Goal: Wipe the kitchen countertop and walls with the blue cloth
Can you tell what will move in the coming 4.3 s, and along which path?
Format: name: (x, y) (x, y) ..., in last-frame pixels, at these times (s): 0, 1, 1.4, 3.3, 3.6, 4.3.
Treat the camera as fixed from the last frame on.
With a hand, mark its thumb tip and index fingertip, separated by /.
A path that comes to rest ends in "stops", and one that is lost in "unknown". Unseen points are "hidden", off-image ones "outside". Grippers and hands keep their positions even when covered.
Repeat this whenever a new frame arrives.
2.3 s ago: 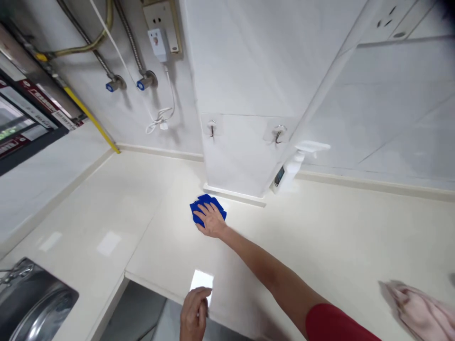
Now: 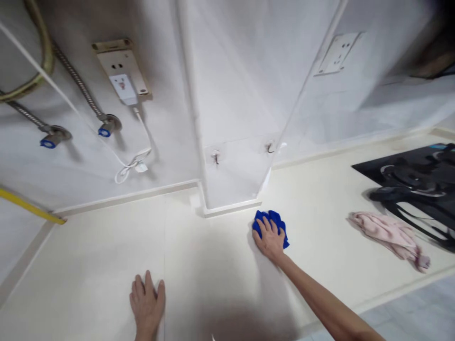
blue cloth: (270, 229) (191, 197) (163, 225) (374, 279) (309, 275) (228, 281)
left hand: (158, 281)/(147, 274) (131, 287)/(119, 275) (131, 288)/(118, 277) unknown
right hand: (257, 232)/(258, 221) (181, 203)/(185, 193) (149, 241)/(150, 229) (347, 270)/(356, 261) (283, 276)/(289, 259) (298, 299)/(290, 295)

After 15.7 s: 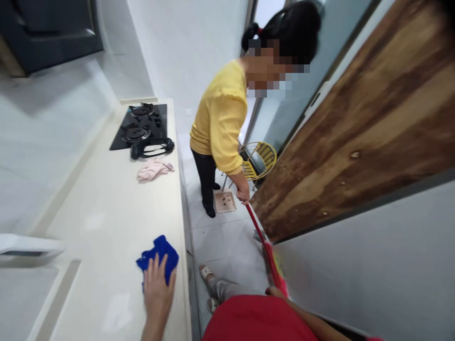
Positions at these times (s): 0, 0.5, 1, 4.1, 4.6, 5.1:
blue cloth: (158, 261) (172, 313) (161, 233) (71, 227) (102, 186) (91, 220)
left hand: (172, 268)/(164, 255) (182, 333)/(184, 307) (174, 240)/(169, 228) unknown

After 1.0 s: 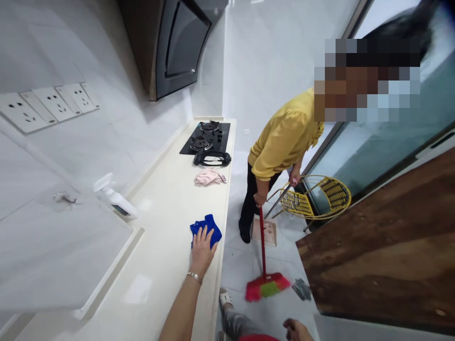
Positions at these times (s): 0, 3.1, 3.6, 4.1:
blue cloth: (205, 232) (145, 201) (169, 177) (157, 200)
right hand: (280, 320)/(282, 324) (142, 209)/(137, 204) (160, 180)/(165, 174) (154, 209)/(149, 202)

